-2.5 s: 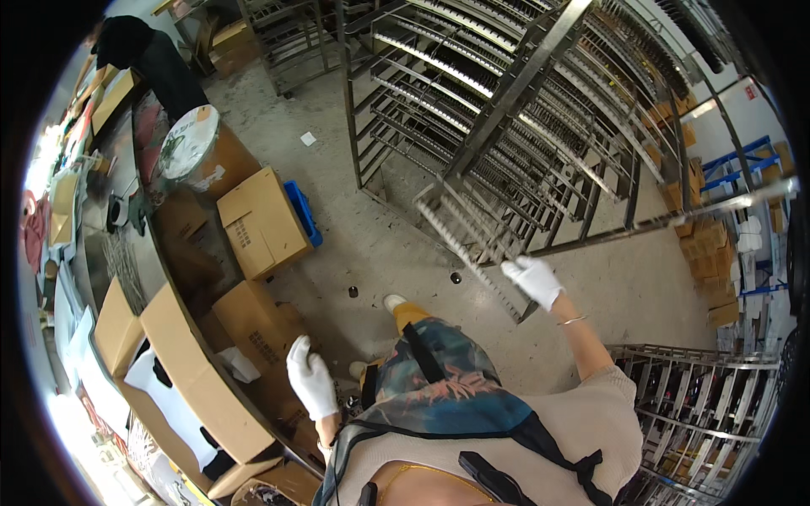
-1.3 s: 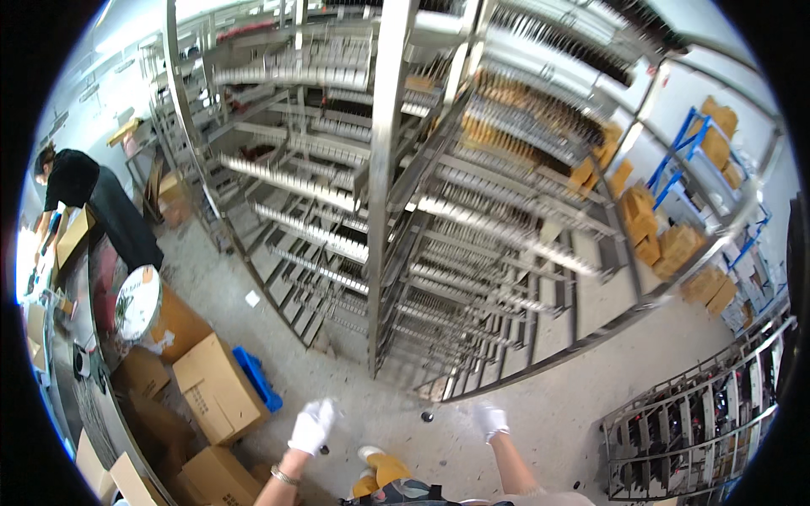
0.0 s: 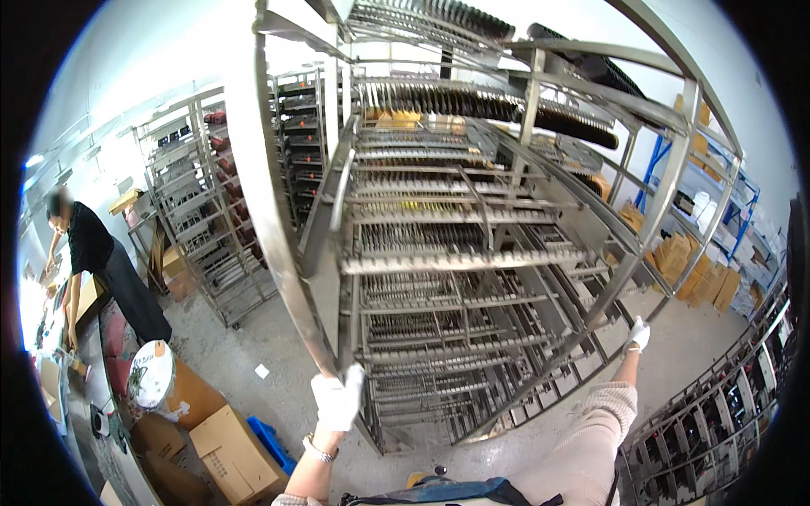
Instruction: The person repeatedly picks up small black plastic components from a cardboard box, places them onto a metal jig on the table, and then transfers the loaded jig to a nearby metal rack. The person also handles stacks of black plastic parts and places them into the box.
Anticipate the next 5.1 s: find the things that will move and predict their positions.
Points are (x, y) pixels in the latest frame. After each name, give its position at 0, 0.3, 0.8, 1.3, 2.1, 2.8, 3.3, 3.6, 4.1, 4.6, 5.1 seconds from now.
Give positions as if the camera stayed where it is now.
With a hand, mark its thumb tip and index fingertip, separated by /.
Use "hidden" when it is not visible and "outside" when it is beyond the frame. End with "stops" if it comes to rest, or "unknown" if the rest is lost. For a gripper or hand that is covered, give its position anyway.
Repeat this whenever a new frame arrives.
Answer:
tall wheeled metal rack: (456, 240) (452, 241) (469, 240) (481, 206) (488, 216) (499, 259) (509, 271) (486, 295) (478, 288) (501, 307) (571, 256)
left hand: (352, 363)/(350, 377) (333, 306)/(328, 316) (442, 267)/(443, 265) (438, 228)/(435, 233) (404, 202)/(407, 215) (388, 193)/(387, 206) (384, 280)/(387, 288) (365, 430)/(375, 448) (321, 446)/(326, 454) (448, 407)/(456, 404) (542, 338)/(533, 343)
right hand: (645, 316)/(643, 323) (629, 330)/(627, 336) (517, 320)/(528, 315) (468, 293)/(468, 287) (585, 219)/(585, 223) (598, 288)/(594, 300) (587, 294)/(583, 305) (587, 289)/(585, 296) (585, 304)/(587, 311) (538, 341)/(540, 349) (616, 324)/(623, 320)

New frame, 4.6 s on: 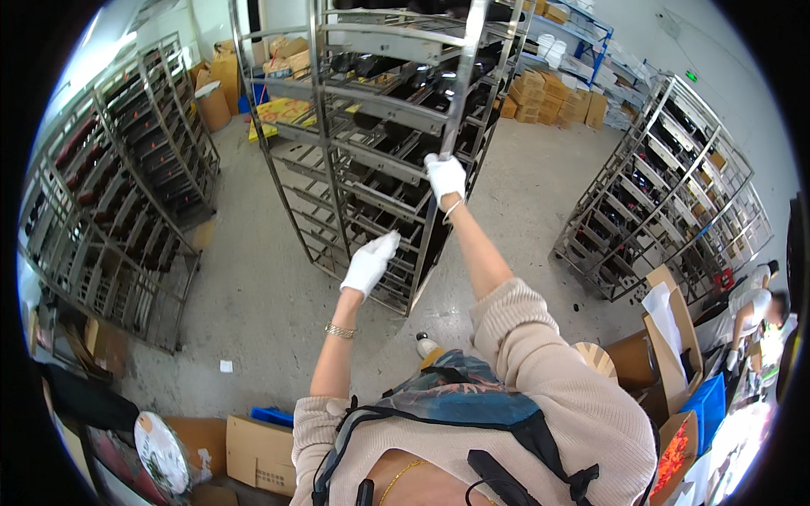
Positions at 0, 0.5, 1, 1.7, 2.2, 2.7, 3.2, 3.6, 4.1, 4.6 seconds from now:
tall wheeled metal rack: (386, 152) (427, 93) (433, 86) (458, 104) (462, 97) (571, 96) stops
metal jig loaded with dark lenses: hidden outside outside outside outside outside outside (671, 10) hidden hidden
metal jig loaded with dark lenses: hidden hidden hidden hidden hidden hidden outside (701, 33) hidden hidden
left hand: (390, 237)/(394, 237) (434, 146)/(429, 154) (399, 151)/(395, 148) (323, 148)/(320, 162) (307, 164)/(303, 168) outside outside outside (448, 124)/(452, 110) outside
right hand: (432, 155)/(437, 164) (493, 131)/(499, 128) (501, 123)/(498, 131) (537, 123)/(536, 130) (630, 12)/(629, 9) outside unknown

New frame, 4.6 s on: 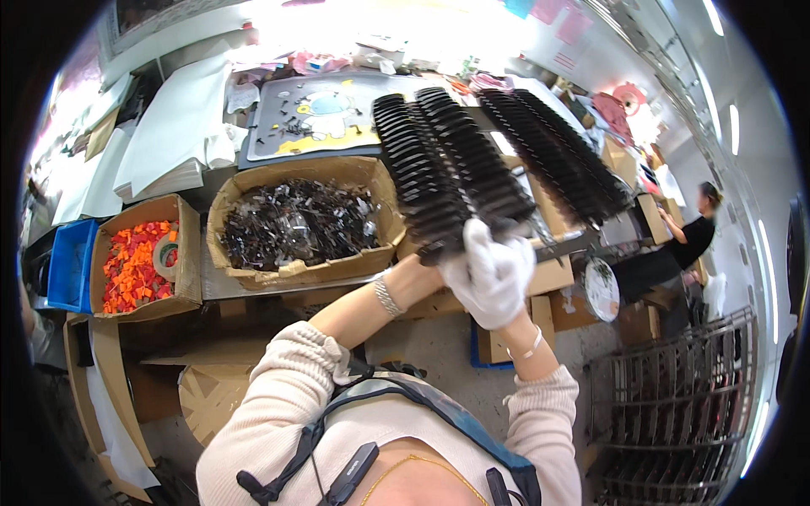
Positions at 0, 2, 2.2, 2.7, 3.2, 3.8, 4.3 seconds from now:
metal jig loaded with dark lenses: (449, 164) (333, 86) stops
metal jig loaded with dark lenses: (557, 154) (387, 84) stops
stack of dark lenses: hidden hidden hidden (388, 125) (390, 121) (406, 118) (393, 117)
left hand: (491, 229)/(499, 235) (380, 121)/(387, 100) (384, 118)/(386, 102) (393, 128)/(391, 118) (392, 127)/(392, 113) (404, 135)/(401, 117) (401, 127)/(401, 110)
right hand: (454, 255)/(466, 226) (407, 132)/(403, 95) (407, 134)/(407, 97) (396, 132)/(395, 105) (395, 129)/(395, 106) (403, 129)/(402, 103) (394, 126)/(389, 105)

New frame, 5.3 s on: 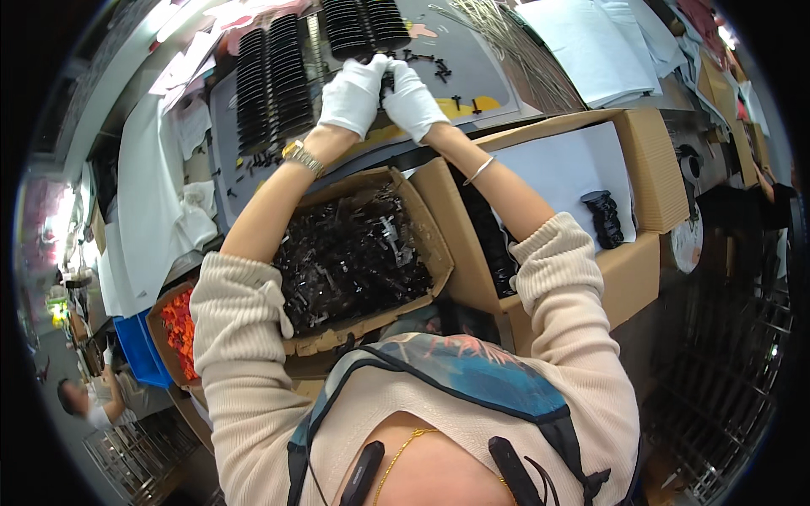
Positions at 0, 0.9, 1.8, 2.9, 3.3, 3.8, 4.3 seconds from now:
stack of dark lenses: (375, 82) (340, 42) (512, 237) (516, 219) stops
stack of dark lenses: (391, 82) (607, 170) (601, 204) hidden hidden hidden (598, 193)
stack of dark lenses: hidden hidden hidden (367, 47) (370, 52) (382, 51) (371, 31)
stack of dark lenses: hidden hidden hidden (384, 44) (384, 51) (415, 40) (432, 36)
left hand: (366, 81)/(380, 56) (364, 47)/(372, 30) (533, 215)/(515, 213) (356, 65)/(355, 55) (378, 62)/(381, 49) (368, 59)/(375, 49) (366, 36)/(369, 29)
right hand: (382, 89)/(383, 66) (588, 167)/(591, 164) (577, 187)/(581, 184) (391, 48)/(389, 36) (380, 61)/(377, 40) (400, 50)/(403, 40) (413, 47)/(416, 33)

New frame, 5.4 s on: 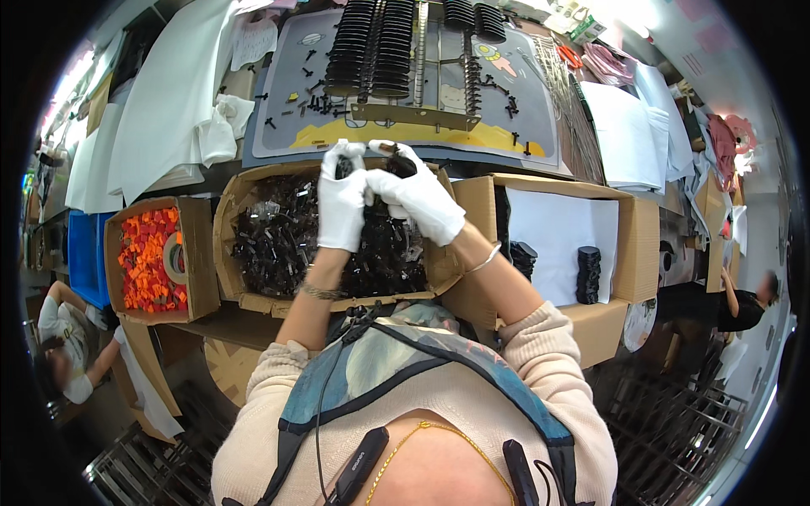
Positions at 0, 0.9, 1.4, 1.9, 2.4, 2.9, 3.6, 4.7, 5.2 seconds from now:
stack of dark lenses: (344, 166) (377, 195) (392, 191) (393, 238) (374, 268) (581, 367) (473, 8) (466, 36) (464, 32)
stack of dark lenses: (400, 164) (420, 189) (412, 193) (512, 221) (754, 330) (595, 77) (499, 23) (479, 35) (475, 38)
left hand: (365, 170)/(363, 151) (397, 214)/(371, 193) (407, 198)/(397, 197) (405, 249)/(398, 211) (533, 373)/(481, 363) (578, 259)/(479, 267) (469, 7)/(471, 4) (456, 44)/(464, 36) (474, 43)/(472, 31)
right hand: (380, 174)/(381, 158) (426, 141)/(389, 165) (406, 166)/(388, 197) (446, 159)/(441, 166) (746, 430)/(751, 400) unknown

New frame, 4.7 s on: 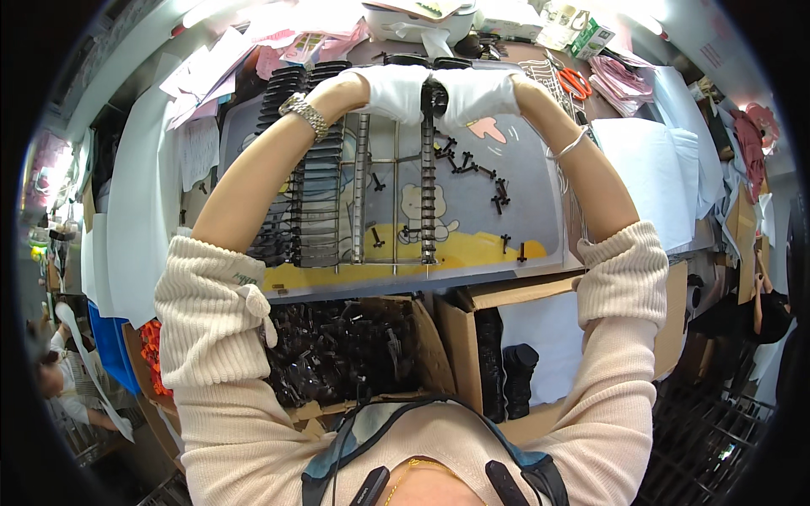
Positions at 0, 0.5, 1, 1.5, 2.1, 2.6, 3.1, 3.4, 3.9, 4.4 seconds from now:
stack of dark lenses: (428, 97) (425, 91) (425, 80) (433, 79) (441, 77) (433, 77) (469, 373) (527, 324) (506, 332) (502, 337)
stack of dark lenses: (440, 97) (442, 94) (445, 81) (449, 80) (453, 78) (452, 78) (595, 252) (606, 311) (589, 321) (592, 318)
left hand: (415, 116)/(426, 96) (439, 106)/(437, 85) (415, 92)/(421, 86) (408, 16)/(399, 40) (427, 91)/(437, 79) (436, 73)/(444, 66) (497, 349)/(500, 348) (547, 330)/(538, 313) (529, 322)/(521, 321) (527, 330)/(514, 332)
right hand: (435, 121)/(431, 107) (422, 109)/(433, 84) (444, 86)/(443, 81) (482, 40)/(483, 53) (460, 94)/(454, 79) (447, 82)/(444, 76) (578, 253)/(572, 228) (592, 317)/(599, 305) (582, 308)/(583, 305) (581, 310)/(584, 307)

